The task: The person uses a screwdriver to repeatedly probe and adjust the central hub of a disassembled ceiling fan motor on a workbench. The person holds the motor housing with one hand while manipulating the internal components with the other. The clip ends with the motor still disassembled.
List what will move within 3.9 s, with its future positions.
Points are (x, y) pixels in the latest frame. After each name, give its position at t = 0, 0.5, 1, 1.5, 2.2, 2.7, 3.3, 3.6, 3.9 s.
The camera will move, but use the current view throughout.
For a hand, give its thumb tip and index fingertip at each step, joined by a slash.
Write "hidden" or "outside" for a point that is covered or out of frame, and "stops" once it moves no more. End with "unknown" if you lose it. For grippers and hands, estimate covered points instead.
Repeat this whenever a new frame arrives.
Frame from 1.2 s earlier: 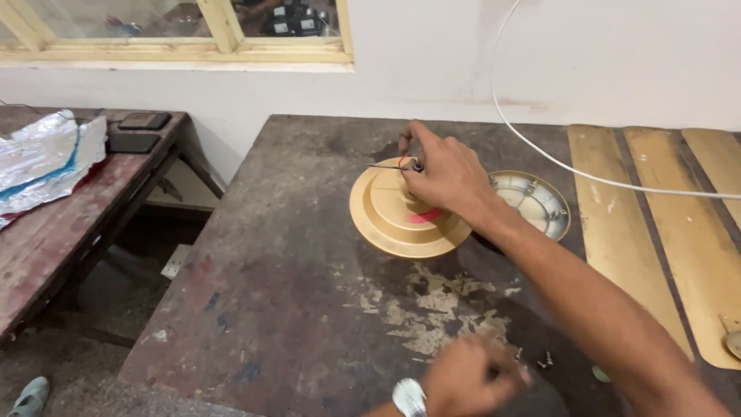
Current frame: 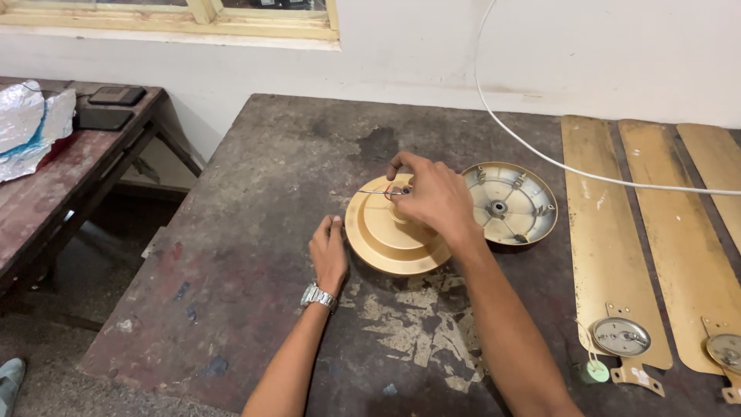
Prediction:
gold ceiling fan motor with shaft and wires: (399, 226) (406, 228) (407, 230) (405, 231) (406, 235) (410, 235) (410, 237) (414, 245) (415, 245)
left hand: (335, 218)/(340, 230) (337, 218)/(343, 227) (334, 216)/(335, 218) (335, 214)/(342, 218) (327, 202)/(326, 202) (394, 179)/(371, 203) (397, 168)/(386, 206) (399, 172)/(381, 210) (398, 176)/(378, 213)
right hand: (397, 199)/(396, 179) (404, 200)/(402, 179) (410, 207)/(400, 183) (401, 207)/(397, 186) (403, 211)/(396, 185) (400, 210)/(401, 176) (403, 211)/(403, 174) (403, 214)/(403, 174) (418, 223)/(403, 180)

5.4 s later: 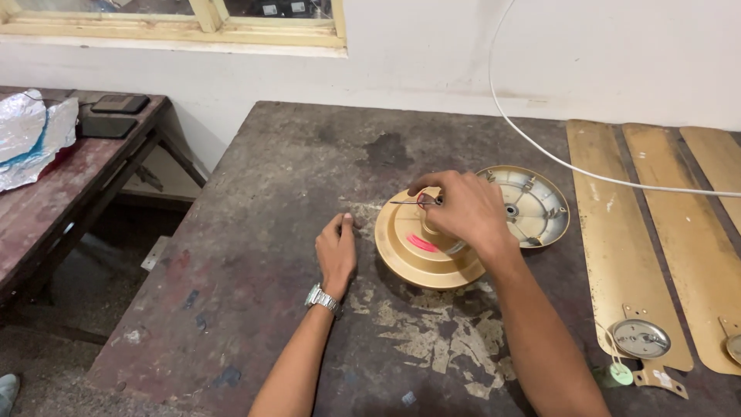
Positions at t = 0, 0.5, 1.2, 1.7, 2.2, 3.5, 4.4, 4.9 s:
gold ceiling fan motor with shaft and wires: (431, 239) (411, 238) (408, 239) (407, 240) (408, 240) (407, 242) (405, 249) (408, 244)
left hand: (346, 214)/(351, 224) (327, 209)/(339, 218) (333, 212)/(340, 217) (343, 214)/(346, 214) (348, 216)/(349, 216) (365, 226)/(372, 211) outside (328, 218)/(341, 225)
right hand: (427, 210)/(416, 195) (412, 216)/(399, 198) (409, 215)/(396, 200) (407, 216)/(403, 202) (407, 212)/(407, 201) (405, 215)/(405, 203) (401, 219)/(397, 214) (401, 216)/(399, 213)

